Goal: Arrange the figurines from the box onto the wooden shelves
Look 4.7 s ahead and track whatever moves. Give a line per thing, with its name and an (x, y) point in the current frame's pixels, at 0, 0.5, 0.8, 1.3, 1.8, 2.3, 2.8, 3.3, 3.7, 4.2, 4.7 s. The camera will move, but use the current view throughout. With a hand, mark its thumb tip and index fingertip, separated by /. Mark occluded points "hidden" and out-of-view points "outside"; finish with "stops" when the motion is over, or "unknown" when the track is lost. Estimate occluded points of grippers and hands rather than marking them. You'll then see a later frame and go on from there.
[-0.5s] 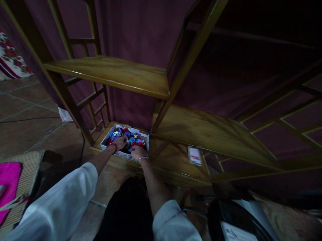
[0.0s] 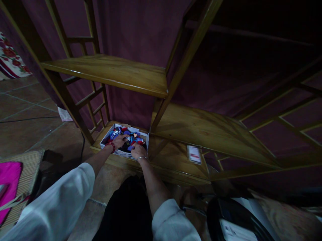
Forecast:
left hand: (127, 140)/(129, 138) (127, 140)/(128, 137) (126, 139)/(128, 138) (127, 140)/(130, 139) (128, 140)/(131, 139) (126, 140)/(128, 140) (127, 139)/(130, 137) (128, 135)/(131, 133) (130, 133)/(131, 132) (128, 134)/(131, 132) (126, 139)/(129, 138)
right hand: (133, 150)/(131, 147) (135, 147)/(133, 145) (134, 147)/(133, 146) (133, 145)/(135, 139) (133, 143)/(133, 142) (135, 145)/(135, 139) (135, 144)/(138, 141) (135, 144)/(137, 142) (134, 145)/(136, 143) (135, 146)/(137, 141) (135, 148)/(135, 143)

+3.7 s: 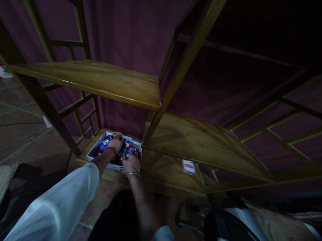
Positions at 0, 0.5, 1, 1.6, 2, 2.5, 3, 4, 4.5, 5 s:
small white-haired figurine: (127, 156) (128, 155) (128, 157) (130, 163) (130, 173) (127, 206) outside hidden hidden hidden
black round figurine base: hidden hidden hidden hidden (120, 166) (113, 199) outside hidden hidden hidden
left hand: (121, 142)/(123, 141) (119, 143)/(123, 141) (117, 149)/(121, 147) (119, 160)/(121, 157) (119, 173)/(123, 164) (112, 210)/(121, 190) outside unknown
right hand: (126, 156)/(128, 153) (126, 157)/(129, 151) (127, 159)/(126, 154) (129, 166)/(128, 157) (129, 179)/(128, 167) (126, 215)/(123, 196) outside unknown

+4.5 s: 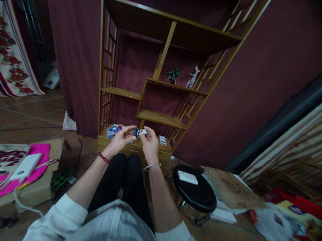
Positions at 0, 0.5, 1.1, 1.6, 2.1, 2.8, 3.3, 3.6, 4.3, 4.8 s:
left hand: (137, 138)/(137, 127) (137, 139)/(137, 129) (136, 135)/(136, 129) (139, 134)/(140, 134) (136, 133)/(138, 134) (134, 134)/(135, 131) stops
right hand: (142, 133)/(144, 127) (141, 135)/(142, 129) (139, 134)/(138, 130) (143, 135)/(141, 132) (140, 134)/(139, 129) (138, 132)/(138, 127) (138, 132)/(138, 129) stops

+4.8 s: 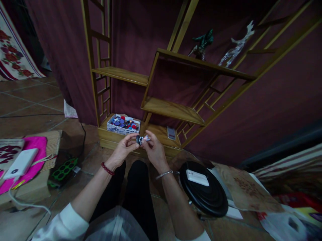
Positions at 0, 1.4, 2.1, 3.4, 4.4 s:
right hand: (144, 141)/(144, 131) (141, 140)/(137, 131) (140, 140)/(136, 128) (143, 139)/(142, 133) (144, 141)/(142, 136)

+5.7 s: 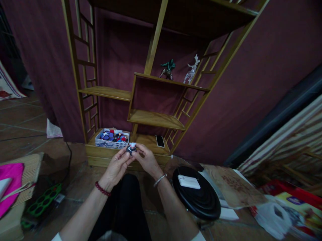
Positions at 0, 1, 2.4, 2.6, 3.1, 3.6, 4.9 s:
small white-haired figurine: (132, 146) (144, 146) (148, 125) (150, 120) (150, 114) (149, 111) hidden
black round figurine base: (130, 151) (143, 150) (148, 127) (150, 123) (150, 116) (149, 114) hidden
left hand: (130, 153)/(131, 146) (142, 152)/(140, 146) (146, 128)/(145, 126) (145, 126)/(147, 122) (145, 118)/(148, 117) (144, 117)/(147, 112) (147, 114)/(143, 110)
right hand: (133, 153)/(131, 144) (142, 154)/(142, 144) (148, 130)/(147, 124) (150, 124)/(149, 120) (149, 118)/(150, 114) (148, 115)/(148, 111) unknown

